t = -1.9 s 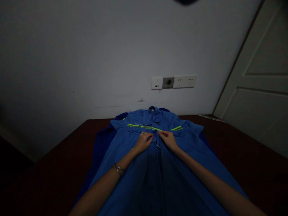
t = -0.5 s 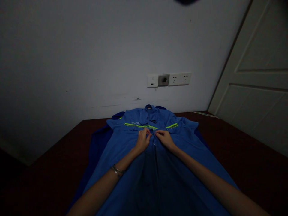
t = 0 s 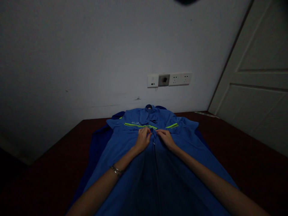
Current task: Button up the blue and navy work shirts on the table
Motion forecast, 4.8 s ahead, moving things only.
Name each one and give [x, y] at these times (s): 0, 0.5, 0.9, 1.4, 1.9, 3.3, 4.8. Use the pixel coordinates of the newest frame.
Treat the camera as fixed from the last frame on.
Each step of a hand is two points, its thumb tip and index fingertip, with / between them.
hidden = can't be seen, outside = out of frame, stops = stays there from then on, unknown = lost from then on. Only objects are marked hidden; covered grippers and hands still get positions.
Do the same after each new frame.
left hand: [151, 134]/[151, 133] [150, 134]/[151, 133] [150, 134]/[152, 133] [151, 134]/[150, 130] [150, 134]/[149, 131] [152, 135]/[153, 135] [155, 138]/[154, 134]

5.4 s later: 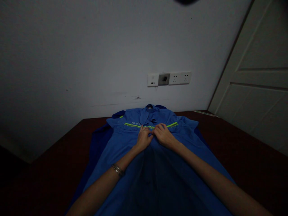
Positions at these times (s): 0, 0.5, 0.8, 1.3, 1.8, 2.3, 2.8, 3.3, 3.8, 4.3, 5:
light blue work shirt with neon stripe: [153, 155] [153, 155] [153, 155] [153, 156] [153, 156] [153, 157] [153, 158] [152, 160] [153, 164] [154, 167] [154, 162]
left hand: [153, 135]/[154, 134] [154, 135]/[154, 134] [154, 135]/[154, 135] [154, 135]/[152, 135] [153, 134]/[151, 137] [154, 134]/[151, 137] [149, 135]/[149, 132] [149, 152]/[150, 151] [148, 155]/[150, 152] [148, 146]/[149, 146] [152, 142]/[154, 143]
right hand: [155, 134]/[153, 134] [155, 134]/[154, 134] [155, 134]/[153, 133] [155, 134]/[154, 134] [154, 134]/[154, 134] [155, 134]/[153, 133] [160, 131]/[158, 128] [153, 153]/[155, 151] [159, 154]/[158, 155] [157, 140]/[156, 142] [157, 137]/[155, 136]

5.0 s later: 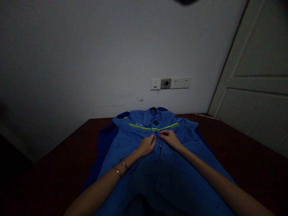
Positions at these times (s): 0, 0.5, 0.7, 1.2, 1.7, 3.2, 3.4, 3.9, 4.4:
left hand: [155, 140]/[157, 140] [156, 140]/[157, 140] [156, 140]/[157, 141] [156, 141]/[157, 142] [155, 140]/[156, 142] [155, 140]/[156, 141] [155, 140]/[156, 141] [153, 140]/[154, 141] [150, 138]/[151, 142]
right hand: [159, 135]/[158, 134] [160, 138]/[158, 136] [159, 138]/[157, 137] [159, 139]/[156, 138] [160, 137]/[157, 138] [158, 138]/[155, 139] [158, 139]/[155, 139] [155, 139]/[153, 140] [153, 139]/[152, 139]

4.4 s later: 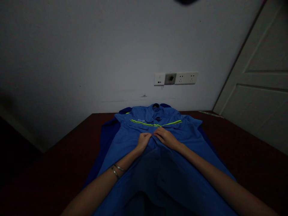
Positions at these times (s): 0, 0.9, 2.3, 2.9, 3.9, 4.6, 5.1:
left hand: [152, 134]/[153, 139] [154, 133]/[155, 134] [154, 133]/[155, 130] [158, 136]/[158, 136] [154, 160]/[158, 158] [153, 152]/[157, 152] [146, 124]/[146, 125]
right hand: [156, 136]/[154, 136] [158, 136]/[157, 136] [160, 137]/[157, 136] [160, 135]/[158, 135] [165, 154]/[163, 154] [167, 159]/[167, 157] [174, 130]/[173, 131]

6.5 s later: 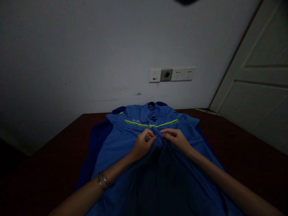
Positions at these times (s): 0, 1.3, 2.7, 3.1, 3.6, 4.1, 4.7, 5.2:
right hand: [162, 135]/[160, 135] [163, 138]/[159, 136] [162, 138]/[157, 139] [160, 141]/[155, 140] [159, 143]/[155, 141] [159, 142]/[157, 138] [159, 142]/[158, 136] [160, 143]/[157, 135]

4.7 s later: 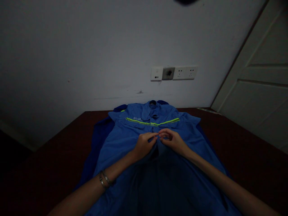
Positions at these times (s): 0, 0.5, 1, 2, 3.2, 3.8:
left hand: [156, 138]/[160, 135] [156, 139]/[158, 137] [156, 139]/[159, 137] [155, 138]/[156, 139] [157, 139]/[160, 140] [156, 140]/[157, 140]

